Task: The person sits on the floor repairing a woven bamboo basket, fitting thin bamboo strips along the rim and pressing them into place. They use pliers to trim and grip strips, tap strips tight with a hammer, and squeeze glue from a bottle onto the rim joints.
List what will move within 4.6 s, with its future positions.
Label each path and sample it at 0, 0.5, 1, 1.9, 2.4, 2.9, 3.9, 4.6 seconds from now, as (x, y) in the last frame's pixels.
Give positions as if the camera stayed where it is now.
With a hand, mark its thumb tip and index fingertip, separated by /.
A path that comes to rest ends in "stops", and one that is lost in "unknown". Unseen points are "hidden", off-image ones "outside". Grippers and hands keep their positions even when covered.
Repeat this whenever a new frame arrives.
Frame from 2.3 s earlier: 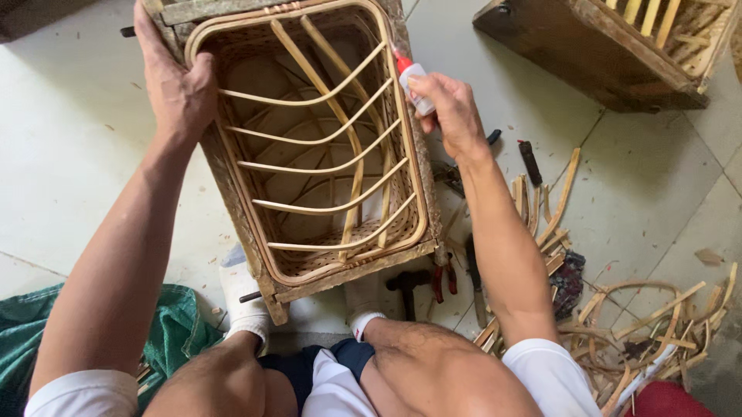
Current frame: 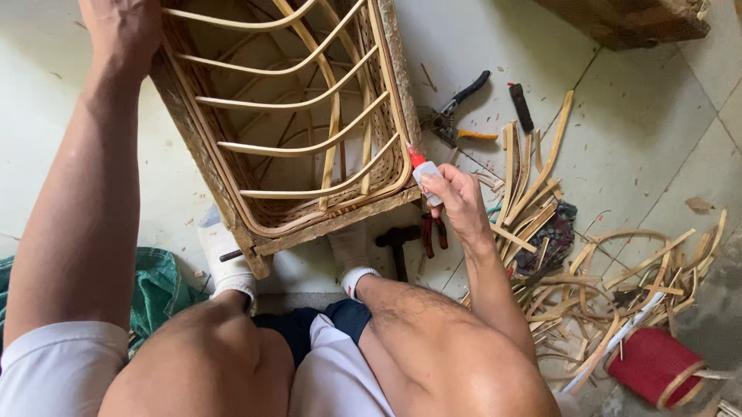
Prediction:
white glue bottle with red nozzle: (427, 178) (436, 231) (417, 205) (388, 205) (367, 208) (350, 210) (327, 210) (363, 63)
woven bamboo basket in wooden frame: hidden hidden (307, 120) (313, 113) (320, 109) (322, 104) (330, 100) (320, 97)
right hand: (430, 176)/(427, 189) (432, 241)/(428, 231) (423, 214)/(423, 188) (396, 213)/(391, 191) (378, 216)/(371, 194) (360, 217)/(352, 196) (339, 219)/(330, 198) (382, 76)/(350, 51)

